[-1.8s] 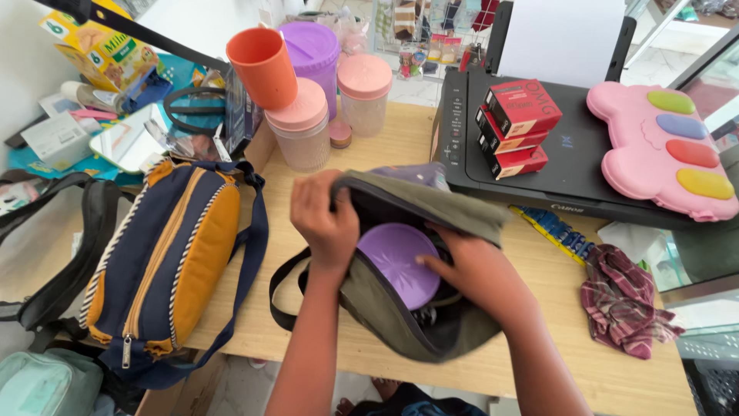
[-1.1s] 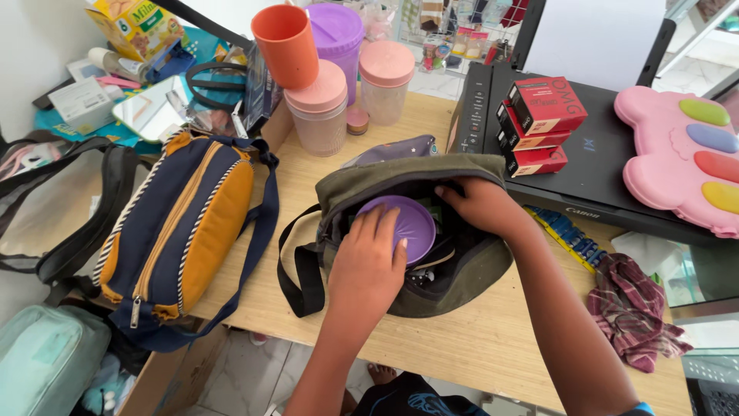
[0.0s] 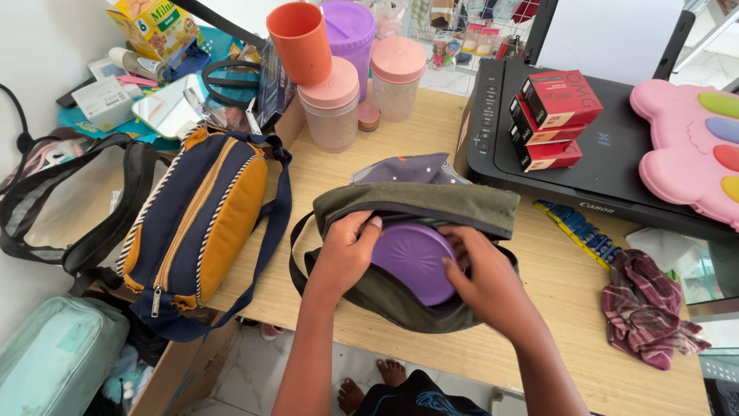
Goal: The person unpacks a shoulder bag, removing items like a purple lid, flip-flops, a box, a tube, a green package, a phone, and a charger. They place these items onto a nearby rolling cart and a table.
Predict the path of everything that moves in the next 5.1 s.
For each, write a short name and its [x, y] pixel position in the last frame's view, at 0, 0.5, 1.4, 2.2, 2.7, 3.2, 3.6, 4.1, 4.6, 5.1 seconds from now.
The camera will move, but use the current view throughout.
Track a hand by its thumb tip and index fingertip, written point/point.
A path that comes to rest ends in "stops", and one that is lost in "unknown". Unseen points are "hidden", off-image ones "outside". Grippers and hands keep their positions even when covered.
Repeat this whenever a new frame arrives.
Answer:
olive green shoulder bag with patterned pocket: [413, 243] [408, 250] [386, 291] [392, 235] [392, 235] [392, 235] [392, 235] [392, 235] [399, 273] [401, 265]
round purple lid: [413, 261] [603, 250] [572, 335] [690, 344] outside outside outside [714, 162] stops
left hand: [380, 220]/[385, 217] [426, 231]/[432, 236] [496, 304]/[493, 313] [570, 271]/[590, 262] [631, 228]/[640, 209] [614, 177]/[617, 160] [620, 167]/[621, 147] [593, 195]/[597, 189] [435, 236]/[434, 220] [404, 240]/[421, 206]
right hand: [446, 265]/[446, 241] [615, 281]/[622, 273] [581, 362]/[594, 354] [728, 395]/[714, 369] outside outside [724, 185]/outside [547, 254]/[553, 215] [502, 268]/[504, 238] [438, 303]/[417, 266]

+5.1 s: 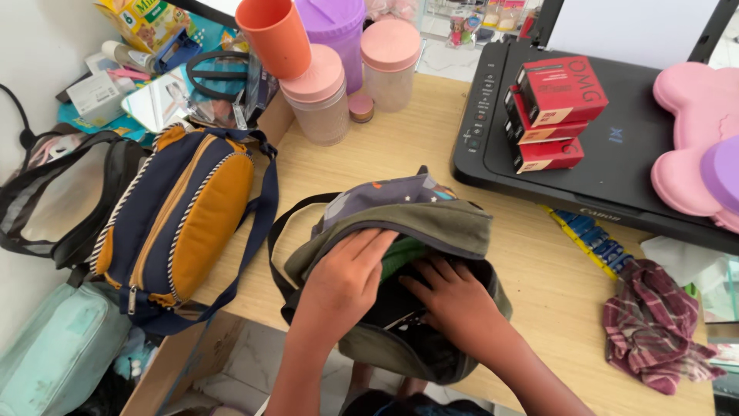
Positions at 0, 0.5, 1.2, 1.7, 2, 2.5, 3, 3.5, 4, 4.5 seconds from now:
olive green shoulder bag with patterned pocket: [395, 272] [398, 267] [410, 291] [404, 286] [401, 286] [424, 268] [424, 268] [424, 268] hidden hidden
peach flip-flop with penguin decoration: [406, 321] [406, 321] [410, 336] [412, 347] [432, 358] outside outside outside outside outside
left hand: [375, 262]/[393, 227] [395, 274]/[411, 267] [415, 366]/[408, 300] [415, 324]/[421, 329] [414, 315]/[429, 320] [456, 404]/outside outside outside outside outside
right hand: [424, 320]/[403, 280] [444, 318]/[427, 299] [451, 326]/[452, 294] [463, 329]/[469, 305] [443, 325]/[453, 308] outside/[584, 410] outside outside outside outside

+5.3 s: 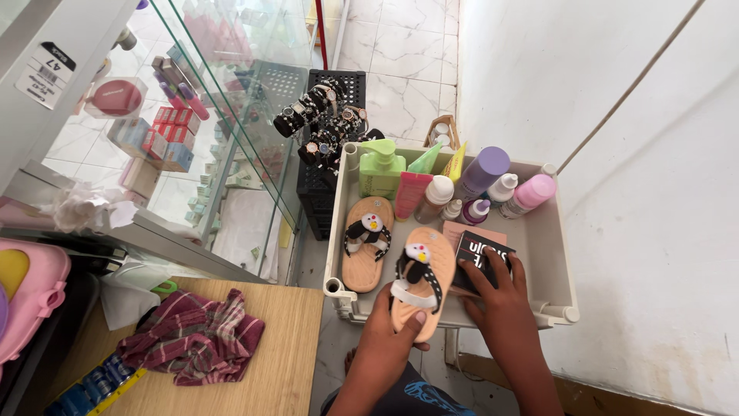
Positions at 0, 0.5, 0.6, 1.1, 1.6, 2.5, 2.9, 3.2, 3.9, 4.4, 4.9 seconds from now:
peach flip-flop with penguin decoration: [421, 281] [412, 267] [412, 264] [410, 264] [407, 262] [403, 248] stops
pinkish-red cosmetic tube: [411, 194] [411, 194] [411, 194] [411, 194] [410, 197] [407, 199] [424, 185] [471, 194] [494, 204] [478, 190] [509, 198]
brownish bottle with white cap: [433, 199] [433, 199] [433, 199] [430, 205] [427, 212] [422, 210] [438, 201] [482, 216] [505, 227] [542, 216] [538, 218]
left hand: [423, 310]/[407, 282] [415, 292]/[385, 264] [415, 292]/[386, 269] [429, 314]/[376, 277] [427, 307]/[382, 290] [427, 304]/[384, 288] [424, 299]/[384, 291] [423, 293]/[382, 283] [489, 233]/[488, 194] [481, 209]/[474, 197] [508, 204]/[502, 185]
right hand: [467, 302]/[468, 264] [472, 290]/[488, 250] [471, 264]/[488, 232] [416, 204]/[420, 175] [424, 206]/[422, 176] [424, 199]/[419, 182] [459, 189]/[456, 170] [509, 195]/[513, 176] [523, 203]/[516, 177] [558, 199]/[555, 188] [554, 198]/[570, 179]

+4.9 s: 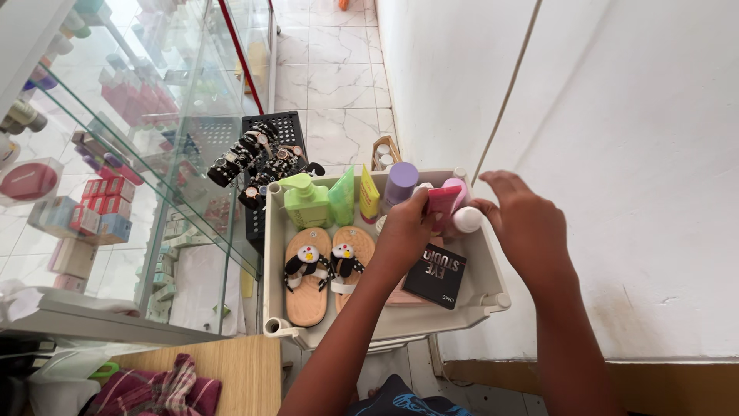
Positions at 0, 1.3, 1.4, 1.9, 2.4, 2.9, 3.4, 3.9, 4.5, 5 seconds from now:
stacked black Eye Studio palette and peach box: [430, 276] [430, 276] [430, 276] [417, 267] [431, 273] stops
left hand: [440, 212]/[433, 195] [376, 246]/[373, 220] [379, 251]/[377, 228] [347, 309]/[341, 287] outside/[316, 413] outside outside outside outside outside
right hand: [475, 201]/[486, 181] [464, 241]/[468, 217] [448, 277]/[456, 241] [426, 304]/[414, 246] [399, 341]/[381, 297] outside outside outside outside outside

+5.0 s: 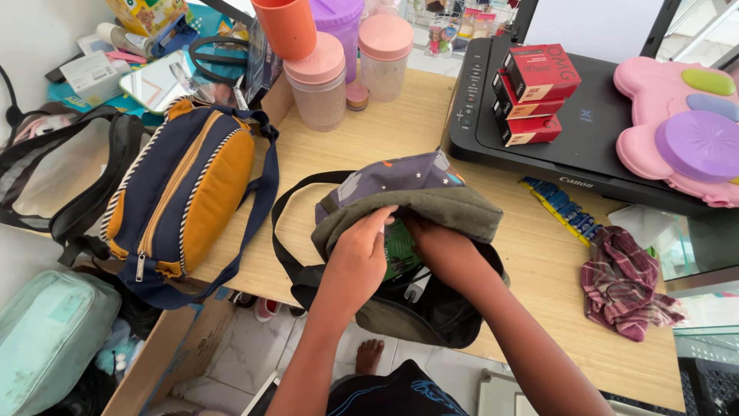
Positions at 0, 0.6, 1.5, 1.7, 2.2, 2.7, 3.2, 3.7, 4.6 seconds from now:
olive green shoulder bag with patterned pocket: [406, 245] [419, 235] [476, 222] [508, 223] [508, 223] hidden hidden hidden hidden
green animal board book: [400, 250] [412, 272] [645, 304] outside outside outside outside outside outside
left hand: [383, 232]/[395, 207] [394, 227]/[402, 215] [422, 263]/[462, 218] [613, 380]/[617, 298] outside outside outside outside outside
right hand: [421, 244]/[404, 217] [443, 274]/[434, 249] [651, 332]/[676, 304] outside outside outside outside outside outside

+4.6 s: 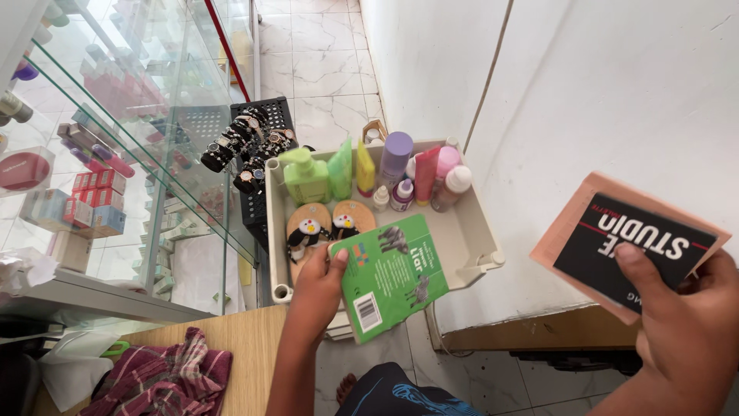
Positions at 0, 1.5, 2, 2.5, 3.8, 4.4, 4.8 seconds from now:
stacked black Eye Studio palette and peach box: [629, 250] [568, 276] [516, 264] [440, 249] [302, 269] [288, 280] [311, 279]
green animal board book: [389, 275] [405, 246] [401, 251] [385, 289] stops
yellow tube with dark pink cap: [365, 169] [365, 169] [365, 169] [365, 169] [360, 208] [366, 204] [366, 200]
left hand: [344, 251]/[349, 250] [370, 214]/[355, 223] [352, 218]/[341, 224] [403, 254]/[404, 249] [293, 286]/[265, 271] [278, 296]/[255, 282] [301, 294]/[277, 280]
right hand: [631, 248]/[666, 242] [570, 276]/[594, 265] [521, 258]/[541, 238] [459, 235]/[450, 225] [363, 243]/[360, 223] [370, 246]/[370, 225] [371, 212]/[368, 203]

